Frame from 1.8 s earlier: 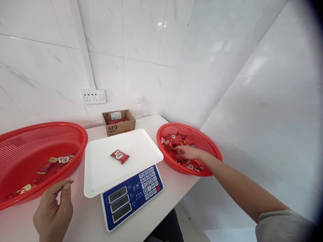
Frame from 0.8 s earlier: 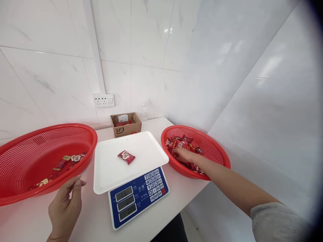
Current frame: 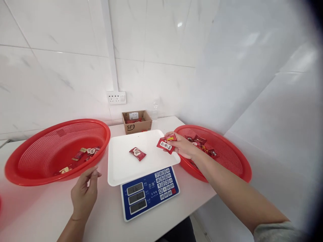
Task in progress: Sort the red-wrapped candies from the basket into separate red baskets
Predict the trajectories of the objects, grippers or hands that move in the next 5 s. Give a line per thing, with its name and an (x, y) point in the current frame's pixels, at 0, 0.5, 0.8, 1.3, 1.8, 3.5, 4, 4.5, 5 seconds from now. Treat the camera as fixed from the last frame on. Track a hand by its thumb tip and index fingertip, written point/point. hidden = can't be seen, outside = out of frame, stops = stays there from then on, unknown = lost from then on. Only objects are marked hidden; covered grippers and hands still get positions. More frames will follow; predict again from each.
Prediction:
red candy with white rectangular label: (165, 145) (148, 152) (148, 152) (148, 152) (148, 151) (150, 143) stops
small red and yellow candy: (171, 138) (155, 139) (148, 144) (144, 146) stops
large red packet with yellow characters: hidden hidden hidden hidden hidden hidden (157, 161) (143, 162) (141, 163)
right hand: (166, 142)/(167, 137) (151, 145)/(150, 138) (149, 146)/(147, 141) (147, 146)/(143, 140) (147, 149)/(142, 146) (193, 152)/(194, 150) (167, 162)/(161, 157) (145, 178)/(141, 167) (199, 159)/(195, 153)

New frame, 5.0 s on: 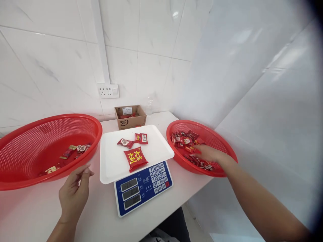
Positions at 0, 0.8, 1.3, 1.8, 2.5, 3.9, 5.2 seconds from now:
large red packet with yellow characters: (135, 159) (135, 159) (135, 159) (135, 159) (135, 159) (135, 159) (142, 158)
small red candy: hidden hidden hidden hidden (150, 134) (142, 151) (142, 151)
left hand: (87, 170)/(87, 166) (88, 171)/(88, 167) (89, 171)/(88, 167) (89, 171)/(90, 167) (88, 171)/(89, 166) (86, 171)/(88, 167) (149, 155)/(149, 145)
right hand: (192, 153)/(188, 148) (178, 154)/(177, 152) unknown

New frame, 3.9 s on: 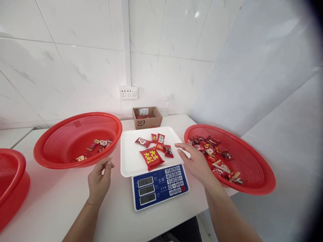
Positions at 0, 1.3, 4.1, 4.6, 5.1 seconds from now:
large red packet with yellow characters: (151, 158) (159, 157) (151, 160) stops
red plastic basket: (80, 139) (80, 139) (80, 139) (76, 164) (76, 161)
left hand: (110, 162)/(111, 159) (167, 155)/(167, 145) unknown
right hand: (179, 149)/(174, 146) (200, 163)/(199, 159) unknown

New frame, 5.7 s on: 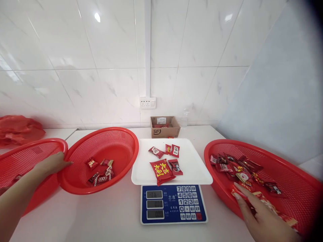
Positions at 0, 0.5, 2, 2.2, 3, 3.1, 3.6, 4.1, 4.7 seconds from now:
large red packet with yellow characters: (162, 171) (162, 171) (162, 171) (162, 171) (162, 171) (162, 171) (166, 172) (101, 146) (101, 146)
red plastic basket: (99, 160) (99, 161) (66, 198) (16, 190) stops
red plastic basket with sticker: (24, 169) (24, 169) (50, 146) (87, 140) (106, 140) stops
left hand: (72, 161)/(64, 161) (73, 161)/(64, 163) (59, 161)/(66, 151) (50, 161)/(69, 154) (110, 158)/(112, 155) (121, 158)/(123, 152) (169, 180)/(172, 166) (139, 144)/(142, 139) (140, 143)/(147, 141)

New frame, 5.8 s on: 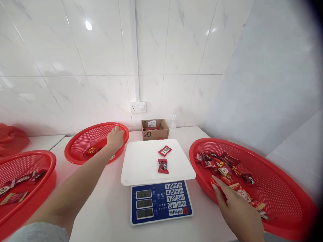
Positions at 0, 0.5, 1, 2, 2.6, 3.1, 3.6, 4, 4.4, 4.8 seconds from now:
red candy with white rectangular label: (165, 151) (168, 150) (148, 149) (108, 145) stops
small red and yellow candy: (138, 143) (118, 145) stops
red candy with round white logo: hidden hidden hidden hidden hidden hidden hidden hidden (197, 157) (154, 163)
red candy with white lettering: hidden hidden hidden hidden hidden hidden hidden (206, 166) (208, 144) (162, 143)
left hand: (122, 137)/(124, 136) (169, 155)/(168, 150) (134, 141)/(139, 139) (115, 157)/(115, 151) (115, 170)/(116, 165) unknown
right hand: (216, 186)/(213, 179) (216, 187)/(212, 179) (215, 186)/(213, 178) (216, 182)/(216, 175) (158, 167)/(152, 159) (231, 201)/(219, 187) (209, 169)/(209, 158) (203, 170)/(203, 168) (202, 144)/(201, 147) (162, 145)/(163, 147)

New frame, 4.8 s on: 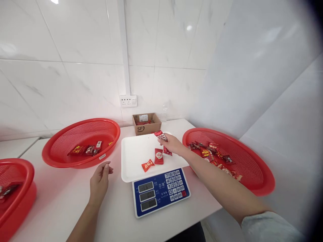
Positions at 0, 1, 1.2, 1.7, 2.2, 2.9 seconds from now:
red candy with white lettering: (161, 136) (140, 154) stops
crimson candy with white edges: (168, 151) (172, 189) (162, 201) (159, 199) (135, 168) (139, 161)
small red and white candy: hidden hidden hidden (171, 190) (173, 187) (150, 163)
left hand: (108, 164)/(110, 163) (135, 203)/(135, 195) (169, 212)/(160, 210) (160, 195)/(155, 208) (135, 168)/(131, 179) (143, 163)/(144, 160)
right hand: (159, 138)/(160, 140) (170, 167)/(166, 170) (164, 184)/(157, 185) (164, 192)/(165, 202) (163, 181)/(159, 184) (150, 165)/(150, 164)

